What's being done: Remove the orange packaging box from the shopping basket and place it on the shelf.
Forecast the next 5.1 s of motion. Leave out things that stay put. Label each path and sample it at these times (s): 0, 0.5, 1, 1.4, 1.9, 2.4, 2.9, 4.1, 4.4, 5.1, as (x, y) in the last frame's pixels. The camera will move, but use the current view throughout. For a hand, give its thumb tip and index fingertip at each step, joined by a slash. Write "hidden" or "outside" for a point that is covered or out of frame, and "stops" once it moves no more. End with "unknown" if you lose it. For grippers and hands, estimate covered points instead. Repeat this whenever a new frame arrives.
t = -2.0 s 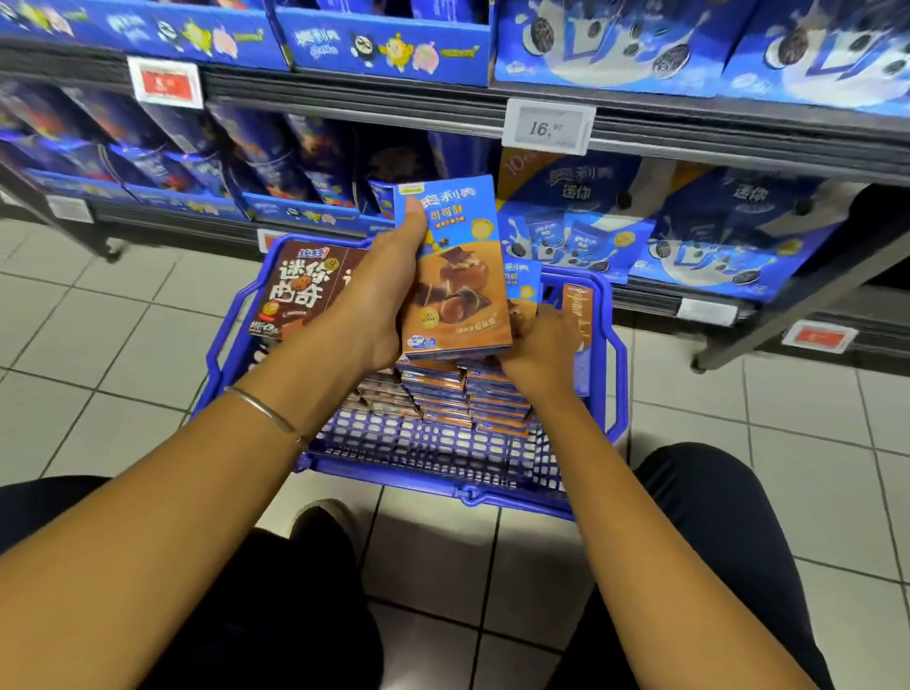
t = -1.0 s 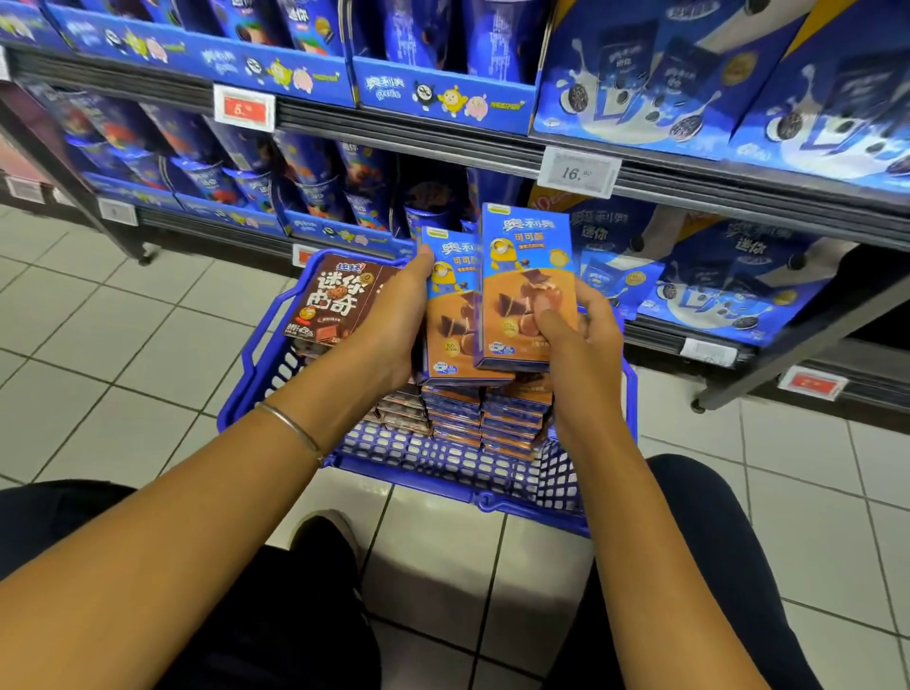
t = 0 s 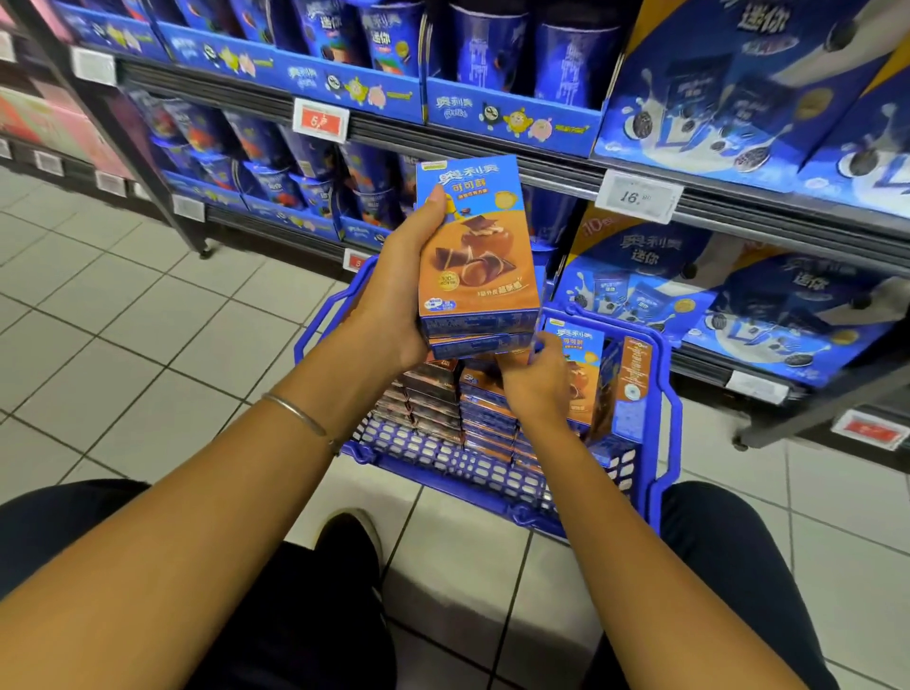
orange and blue Oreo box: (481, 343) (464, 358) (484, 381) (490, 377) (491, 388) (494, 395) (496, 394) hidden hidden hidden
orange and blue Oreo box: (476, 242) (469, 265) (485, 359) (489, 355) (492, 366) (497, 373) (500, 374) hidden hidden hidden
orange and blue Oreo box: hidden (612, 246) (501, 252) (491, 245) (498, 256) (506, 268) (484, 272) hidden hidden hidden
orange and blue Oreo box: (633, 384) (633, 384) (633, 384) (626, 376) (617, 366) (640, 289) (564, 239) hidden hidden hidden
left hand: (447, 202)/(493, 227) (447, 218)/(485, 244) (427, 226)/(512, 254) (423, 234)/(498, 261) (430, 242)/(505, 279) (436, 245)/(508, 281) (441, 247)/(519, 279) unknown
right hand: (503, 339)/(525, 338) (638, 284)/(620, 286) (518, 289)/(536, 271) (596, 329)/(608, 335) (585, 397)/(620, 367) (687, 303)/(708, 279) (622, 247)/(601, 230) unknown

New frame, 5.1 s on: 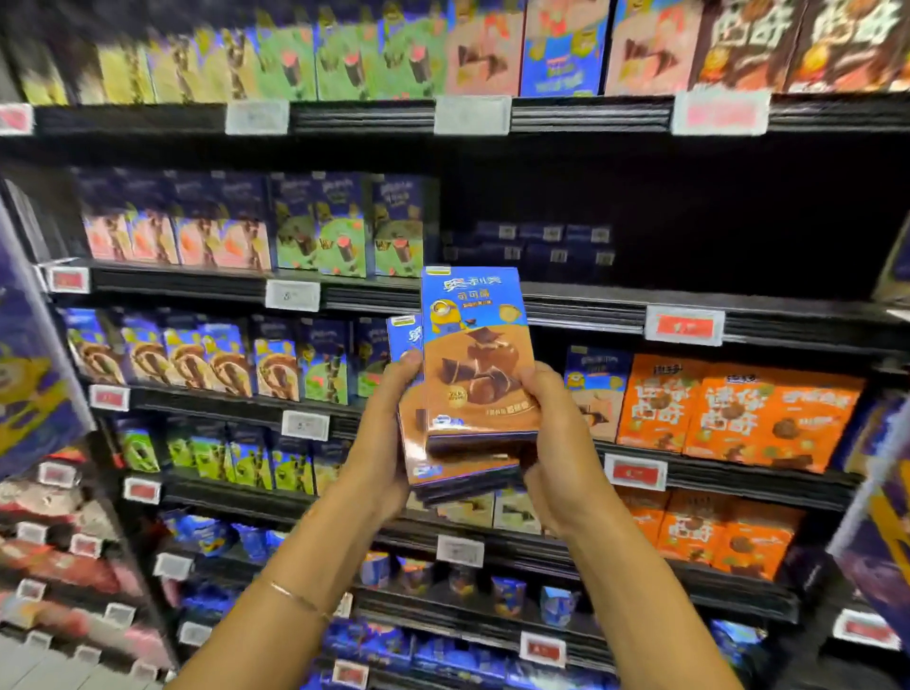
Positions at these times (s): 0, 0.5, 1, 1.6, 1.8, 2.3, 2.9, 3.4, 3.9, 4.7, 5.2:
orange and blue Oreo box: (464, 484) hidden hidden hidden hidden hidden (354, 195) (384, 235) (404, 226) (414, 226) (446, 232)
orange and blue Oreo box: (415, 405) (370, 295) (343, 235) (349, 219) (352, 219) (358, 222) (400, 230) (501, 226) (525, 228) (519, 228) (523, 208)
orange and blue Oreo box: (479, 354) (470, 232) (481, 229) (469, 225) (469, 224) (459, 221) (464, 220) stops
left hand: (425, 357)/(470, 370) (356, 263)/(388, 273) (321, 206)/(353, 209) (332, 189)/(360, 198) (333, 190)/(362, 199) (341, 194)/(368, 201) (339, 180)/(391, 207) (354, 182)/(366, 204) (371, 172)/(381, 200) (379, 173)/(391, 199) (415, 178)/(425, 201)
right hand: (511, 375)/(483, 378) (509, 257)/(487, 263) (502, 254)/(512, 252) (489, 251)/(499, 246) (489, 253)/(499, 241) (483, 237)/(489, 244) (410, 216)/(415, 223) (515, 222)/(513, 225) (546, 241)/(549, 247) (534, 237)/(556, 228) (443, 208)/(459, 201)

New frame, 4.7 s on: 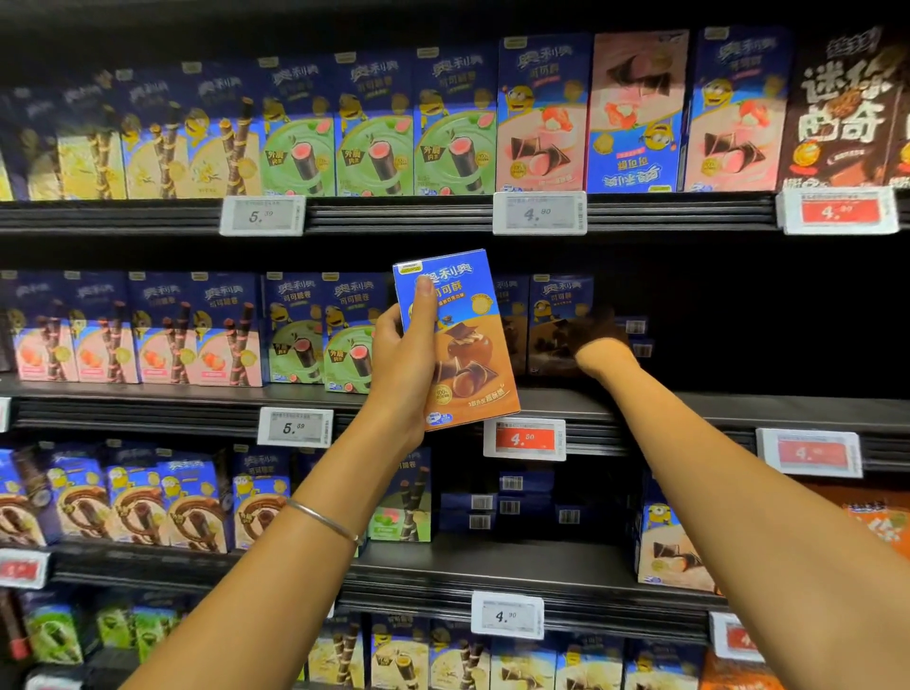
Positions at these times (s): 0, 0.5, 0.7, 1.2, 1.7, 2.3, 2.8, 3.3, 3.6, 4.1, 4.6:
orange and blue Oreo box: hidden hidden hidden (516, 336) (526, 336) (555, 333) (621, 339) (539, 329) (509, 327) (498, 326) (498, 326)
orange and blue Oreo box: (458, 339) (506, 349) (550, 335) (642, 335) (623, 328) (624, 326) (627, 319) stops
orange and blue Oreo box: (559, 326) (585, 312) (585, 312) (585, 312) (585, 312) (585, 312) (585, 312) (585, 312) (585, 312) (563, 314) (576, 345)
left hand: (423, 281)/(429, 307) (475, 289)/(473, 310) (497, 257)/(518, 292) (469, 294)/(468, 291) (481, 295)/(482, 296) (509, 292)/(510, 294) (583, 309)/(567, 308) (470, 296)/(446, 278) (450, 305)/(438, 287) (452, 304)/(451, 242) (501, 430)/(482, 394)
right hand: (577, 336)/(596, 324) (521, 328)/(529, 314) (566, 322)/(574, 305) (656, 336)/(672, 331) (640, 332)/(669, 302) (653, 315)/(656, 318) (609, 336)/(624, 323) (553, 348)/(560, 349) (527, 339)/(540, 320) (524, 338)/(538, 318) (614, 442)/(611, 429)

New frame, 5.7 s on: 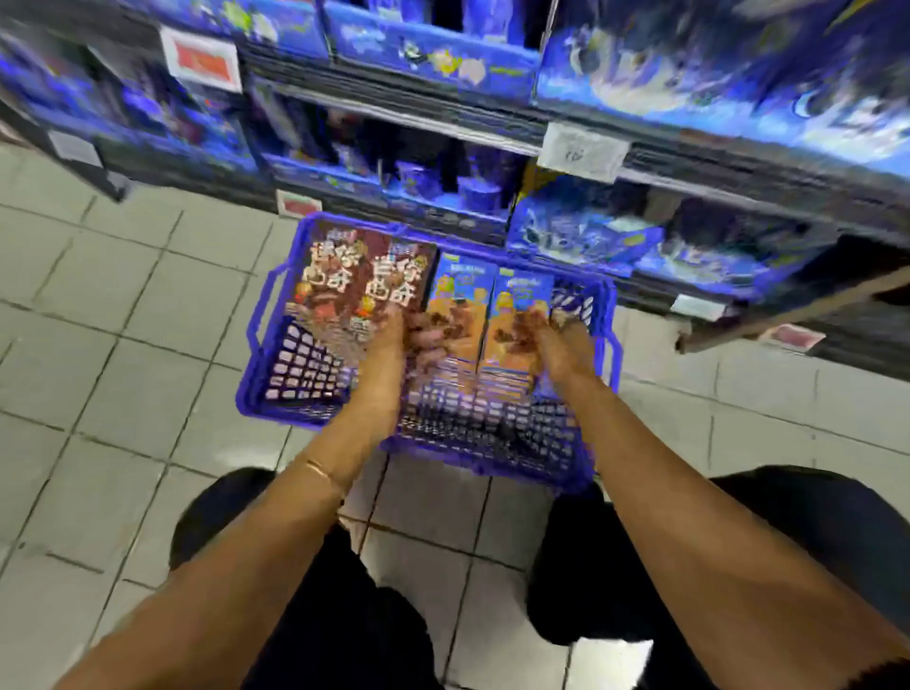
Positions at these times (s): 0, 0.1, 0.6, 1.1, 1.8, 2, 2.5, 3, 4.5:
orange and blue Oreo box: (516, 320) (516, 320) (506, 314) (420, 296) (408, 294) (419, 300) (414, 293) (418, 289) (411, 299)
orange and blue Oreo box: hidden hidden hidden (479, 311) (478, 297) (489, 288) (461, 296) (472, 285) (465, 297)
orange and blue Oreo box: hidden hidden hidden hidden hidden hidden (466, 376) (528, 343) (482, 301)
left hand: (388, 308)/(433, 327) (390, 299)/(434, 316) (427, 298)/(459, 310) (402, 278)/(423, 290) (384, 267)/(425, 271) (403, 273)/(442, 279) (396, 270)/(447, 271) (394, 266)/(453, 266) (402, 282)/(445, 275)
right hand: (527, 313)/(530, 327) (522, 308)/(523, 328) (510, 307)/(532, 309) (484, 285)/(491, 303) (473, 310)/(496, 287) (491, 304)/(515, 270) (476, 293)/(461, 273) (508, 337)/(524, 341) (487, 311)/(507, 292)

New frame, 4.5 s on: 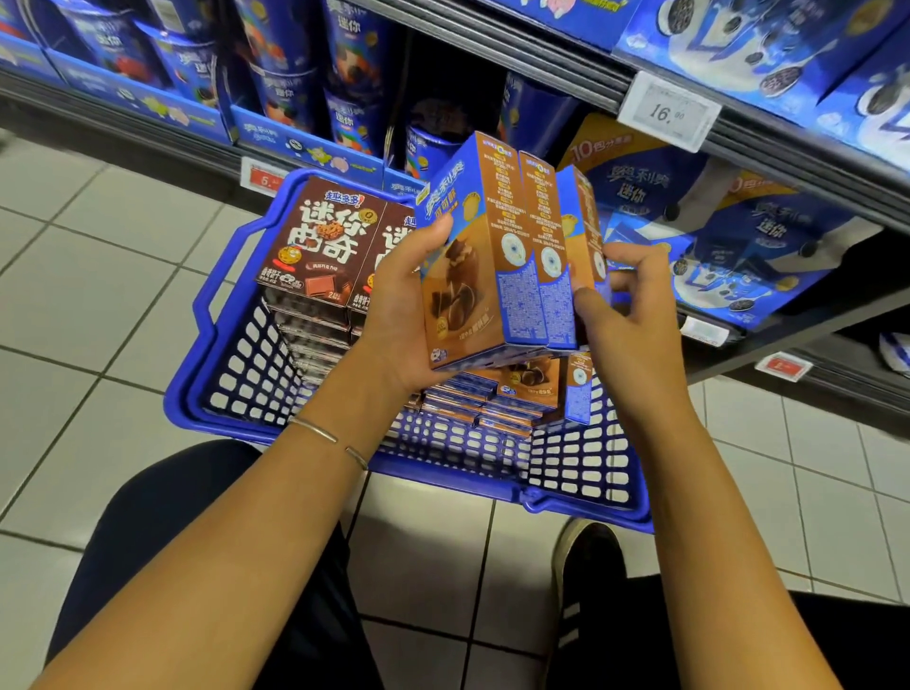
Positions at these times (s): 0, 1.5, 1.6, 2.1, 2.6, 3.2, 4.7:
orange and blue Oreo box: (466, 256) (478, 237) (475, 233) (491, 220) (480, 241) outside hidden
orange and blue Oreo box: (547, 253) hidden hidden (423, 187) (452, 200) outside hidden
orange and blue Oreo box: hidden (569, 281) (583, 269) (604, 179) (584, 215) hidden hidden
left hand: (462, 227)/(512, 230) (458, 217)/(506, 221) (456, 214)/(501, 216) (488, 206)/(446, 190) (510, 204)/(469, 197) outside unknown
right hand: (578, 272)/(600, 252) (557, 320)/(563, 314) (581, 307)/(582, 300) (627, 249)/(627, 237) (577, 259)/(565, 250) unknown

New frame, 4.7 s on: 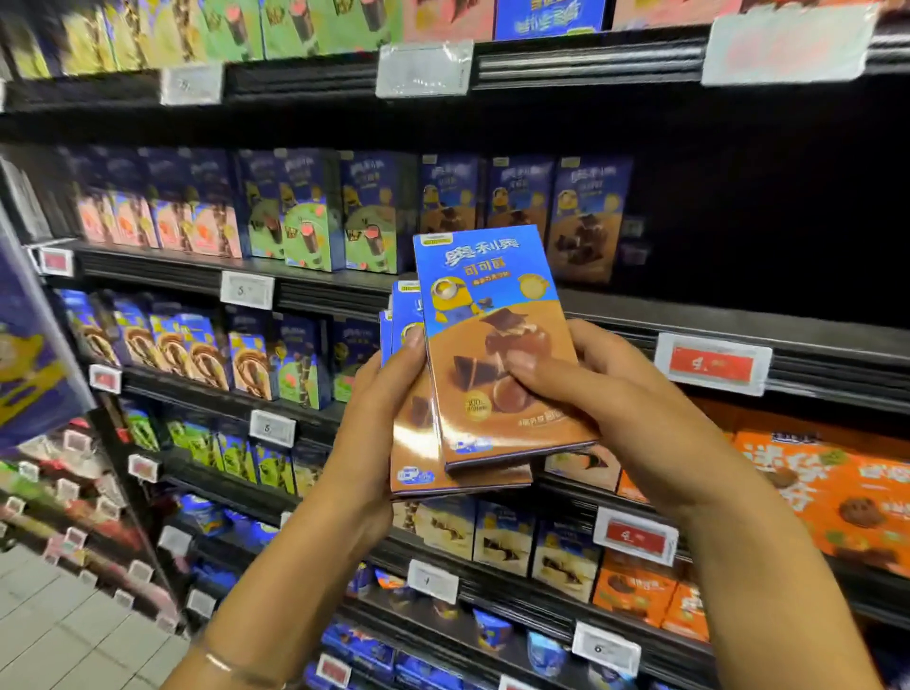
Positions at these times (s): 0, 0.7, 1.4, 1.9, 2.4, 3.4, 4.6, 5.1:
orange and blue Oreo box: (417, 391) (311, 208) (336, 198) (363, 205) (390, 212) (571, 225) (580, 223) (547, 209)
orange and blue Oreo box: (388, 341) (251, 165) (274, 158) (305, 168) (335, 175) (399, 209) (440, 218) (402, 215)
orange and blue Oreo box: (500, 344) (443, 204) (487, 209) (486, 208) (400, 152) stops
left hand: (423, 343)/(449, 345) (281, 180)/(295, 163) (305, 169)/(313, 156) (332, 174)/(339, 165) (367, 184)/(364, 169) (353, 169)/(370, 171) (393, 170)/(406, 170) (360, 171)/(373, 166)
right hand: (518, 366)/(505, 348) (480, 256)/(513, 236) (526, 252)/(535, 254) (529, 252)/(530, 263) (388, 201)/(411, 193) (573, 219)/(609, 213) (597, 242)/(625, 236) (409, 209)/(438, 184)

